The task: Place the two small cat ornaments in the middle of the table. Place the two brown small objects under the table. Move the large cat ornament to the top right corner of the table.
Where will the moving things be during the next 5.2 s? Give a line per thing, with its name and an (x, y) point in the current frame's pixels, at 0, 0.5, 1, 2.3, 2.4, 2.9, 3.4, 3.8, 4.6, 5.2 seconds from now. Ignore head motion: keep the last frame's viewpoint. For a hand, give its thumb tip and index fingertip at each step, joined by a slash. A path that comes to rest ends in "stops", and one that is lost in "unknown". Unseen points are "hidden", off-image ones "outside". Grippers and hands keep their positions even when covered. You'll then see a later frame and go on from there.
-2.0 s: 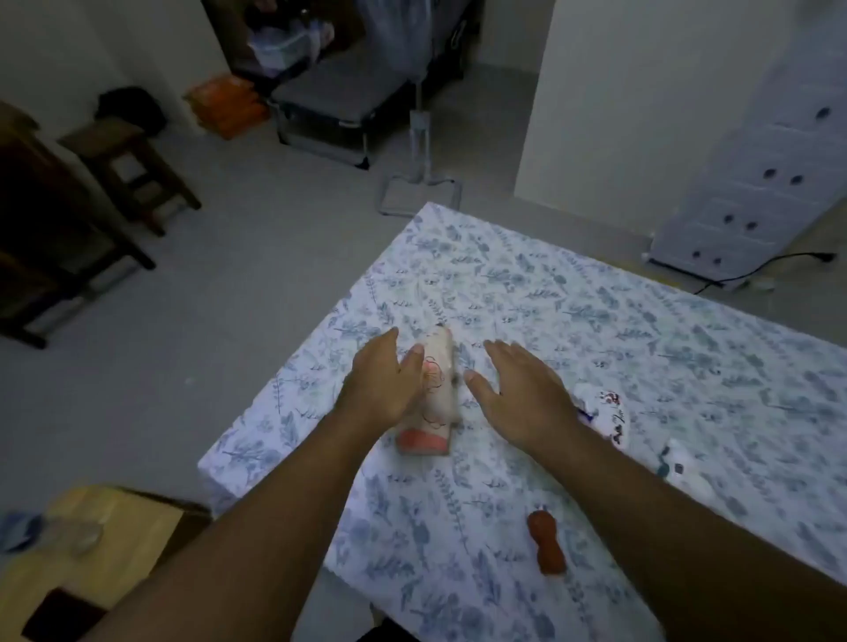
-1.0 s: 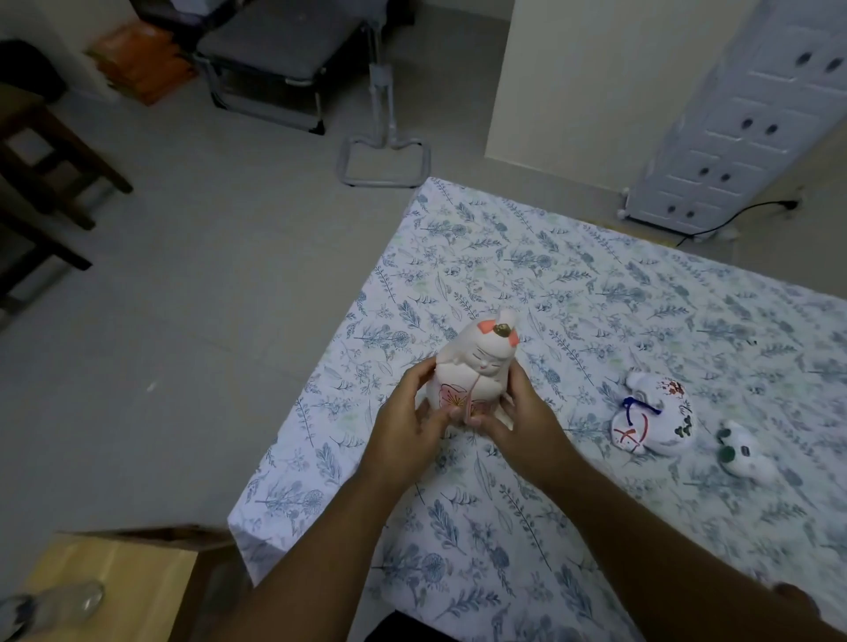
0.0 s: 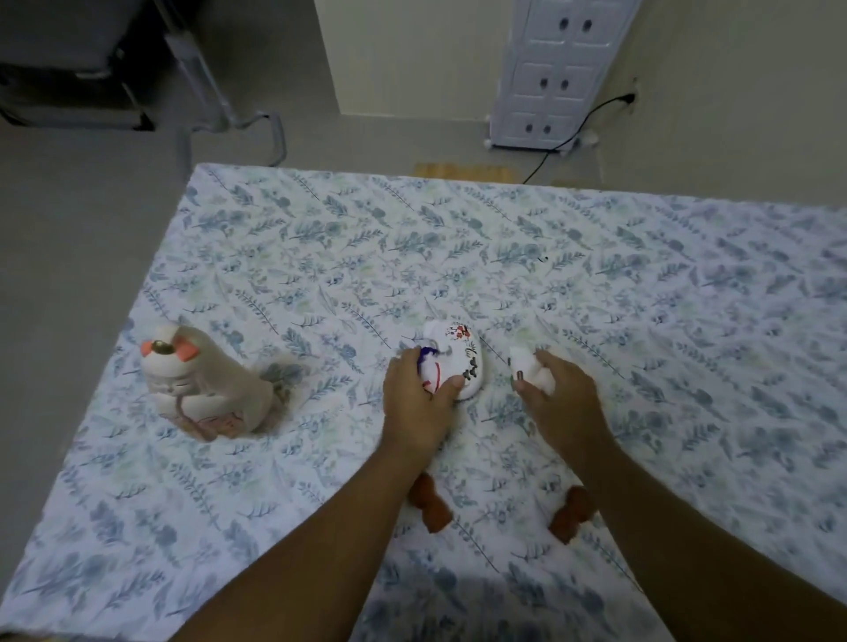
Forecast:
large cream cat ornament with orange ears: (205, 387) (205, 387) (205, 387) (205, 387) (205, 387) (205, 387) (205, 387) (205, 387) (205, 387) (255, 348)
white cat ornament with blue ribbon: (451, 359) (464, 346) stops
small brown wooden figure: (430, 503) (430, 503) (430, 503) (477, 471) (481, 479) stops
small brown wooden figure: (572, 514) (572, 514) (572, 514) (555, 489) (549, 495) (534, 478) (526, 483) stops
left hand: (460, 379)/(429, 357) (472, 369)/(453, 325) (455, 410)/(432, 363) (492, 495)/(489, 468) (491, 497)/(492, 474) (488, 494)/(494, 477) (487, 498)/(491, 479) (483, 503)/(485, 489) (183, 465)/(139, 426) (167, 390)/(180, 340)
right hand: (518, 385)/(539, 357) (504, 382)/(516, 339) (515, 418)/(533, 363) (552, 504)/(551, 470) (543, 501)/(543, 480) (512, 481)/(514, 463) (502, 505)/(513, 468) (503, 505)/(530, 493) (241, 462)/(269, 384) (209, 429)/(222, 359)

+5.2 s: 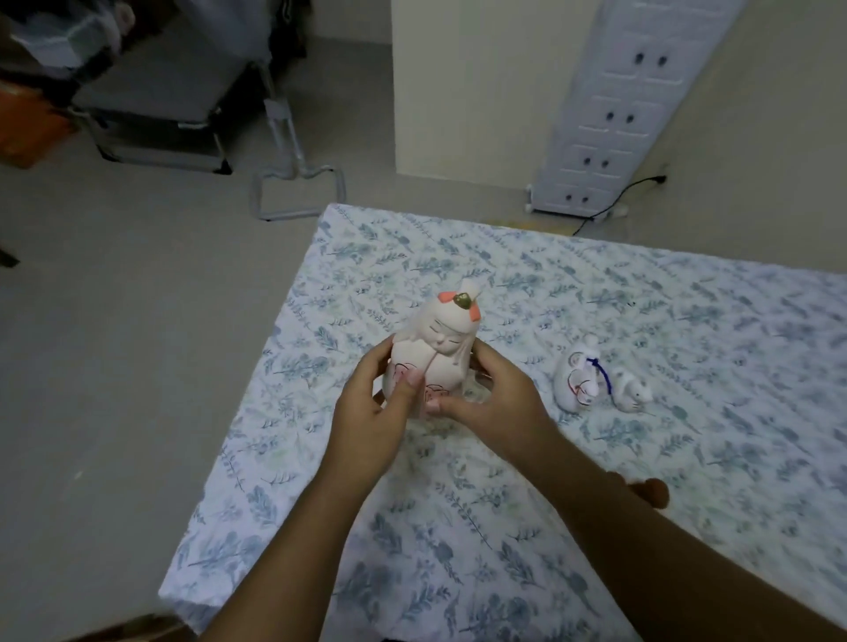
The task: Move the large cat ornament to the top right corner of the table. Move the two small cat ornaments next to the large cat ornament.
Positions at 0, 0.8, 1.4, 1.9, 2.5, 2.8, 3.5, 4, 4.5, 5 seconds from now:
large cream cat ornament with orange ears: (434, 351) outside outside outside outside stops
white cat ornament with blue ribbon: (581, 376) (581, 376) (581, 376) (581, 376) (581, 376) (579, 375) (813, 411) outside stops
tiny white cat ornament: (631, 390) (631, 390) (631, 390) (631, 390) (631, 390) (702, 409) outside outside outside outside
left hand: (417, 368)/(407, 334) outside outside outside (643, 376)/(613, 341) (613, 407)/(593, 359) outside outside outside outside
right hand: (429, 407)/(441, 351) outside outside outside (659, 400)/(671, 352) (622, 419)/(614, 370) outside outside outside outside

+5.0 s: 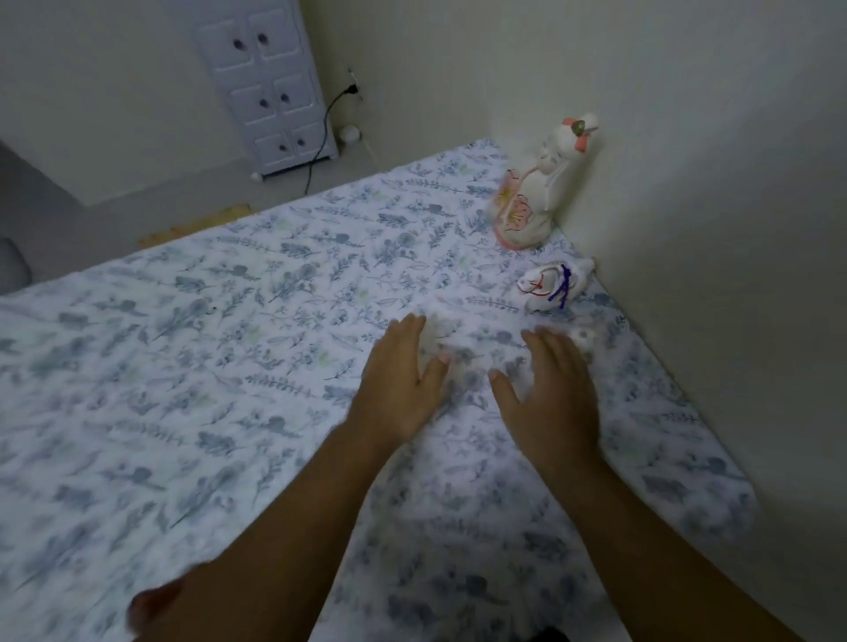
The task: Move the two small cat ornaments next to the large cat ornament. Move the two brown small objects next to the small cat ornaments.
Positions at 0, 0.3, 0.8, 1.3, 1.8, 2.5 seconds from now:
small brown wooden figure: (152, 608) (152, 608) (146, 604) (372, 478) (616, 391) (621, 395)
small brown wooden figure: hidden hidden (199, 572) (435, 479) (660, 416) (649, 439)
left hand: (445, 351)/(418, 314) (210, 535)/(197, 478) (154, 626)/(147, 600) (381, 493)/(388, 486) (612, 401)/(626, 385) (619, 416)/(632, 383)
right hand: (495, 372)/(528, 332) (303, 531)/(314, 457) (193, 596)/(184, 596) (431, 495)/(444, 490) (645, 416)/(661, 411) (630, 441)/(647, 438)

